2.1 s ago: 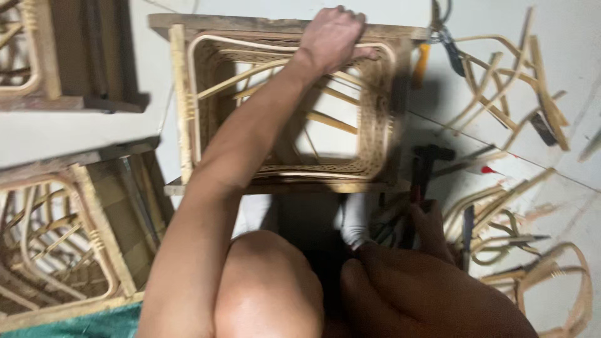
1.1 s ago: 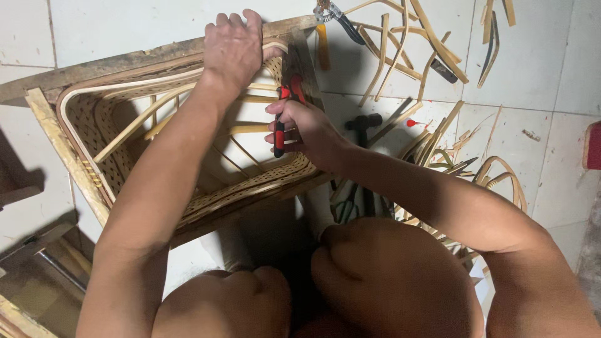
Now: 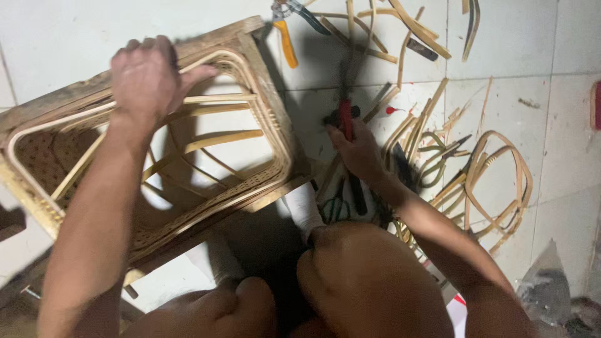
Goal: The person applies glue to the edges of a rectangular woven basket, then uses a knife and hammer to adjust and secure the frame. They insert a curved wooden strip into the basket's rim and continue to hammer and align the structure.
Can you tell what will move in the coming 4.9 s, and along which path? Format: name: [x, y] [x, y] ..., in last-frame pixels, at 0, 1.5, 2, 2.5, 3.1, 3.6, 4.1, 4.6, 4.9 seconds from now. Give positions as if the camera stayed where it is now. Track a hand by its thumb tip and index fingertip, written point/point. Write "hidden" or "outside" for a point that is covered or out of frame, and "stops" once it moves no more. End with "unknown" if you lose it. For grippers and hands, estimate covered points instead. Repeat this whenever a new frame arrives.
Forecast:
red-handled pliers: [346, 115] [319, 128] stops
long curved rattan strip: hidden hidden hidden [105, 154] [104, 164] [144, 143] [150, 134] [151, 122] [151, 122]
left hand: [208, 76]/[160, 72] [170, 75]/[103, 20] [90, 231]/[56, 231] [97, 218]/[51, 220] [88, 225]/[50, 216] [85, 228]/[47, 210] [84, 227]/[4, 235] [108, 229]/[93, 241] [100, 244]/[105, 246]

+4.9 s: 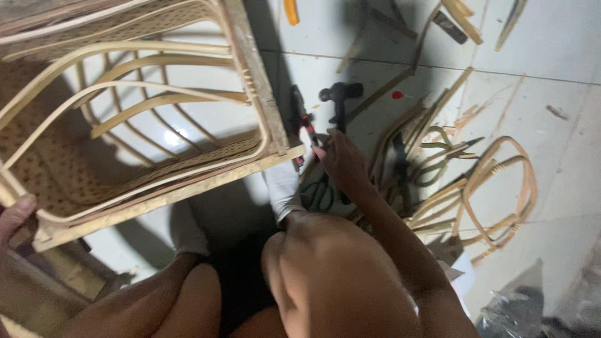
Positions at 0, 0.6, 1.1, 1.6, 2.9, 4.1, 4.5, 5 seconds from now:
red-handled pliers: [306, 122] [331, 109] [97, 124] outside [56, 210] [37, 219] [231, 89] [300, 133]
left hand: [41, 200]/[49, 204] [9, 211]/[9, 183] outside [7, 181]/[7, 162] [62, 215]/[11, 221] [50, 212]/[44, 203] [89, 223]/[41, 198] [186, 206]/[161, 174]
right hand: [317, 152]/[330, 133] [323, 133]/[329, 128] [154, 144]/[155, 127] [31, 142]/[51, 140] [109, 202]/[111, 186] [95, 207]/[85, 186] [247, 127]/[255, 114] [302, 155]/[311, 154]

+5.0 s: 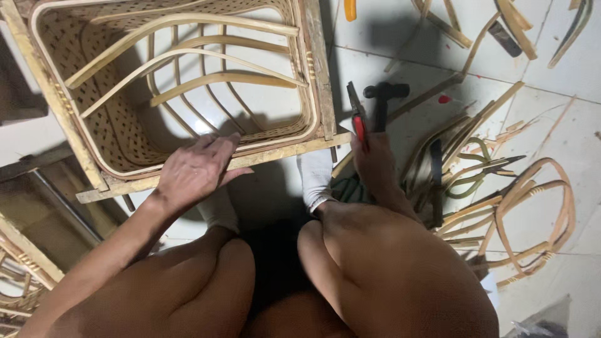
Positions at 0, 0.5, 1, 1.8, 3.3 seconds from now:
red-handled pliers: [358, 118] [348, 120] [351, 129] [351, 129] hidden
short curved rattan strip: [415, 30] [415, 30] [431, 24] hidden [305, 41]
left hand: [247, 172]/[228, 137] [247, 172]/[232, 143] [245, 112]/[216, 41] [267, 168]/[258, 112] [269, 4]/outside
right hand: [355, 141]/[363, 142] [342, 149]/[351, 134] [431, 1]/[435, 7] outside [289, 20]/outside

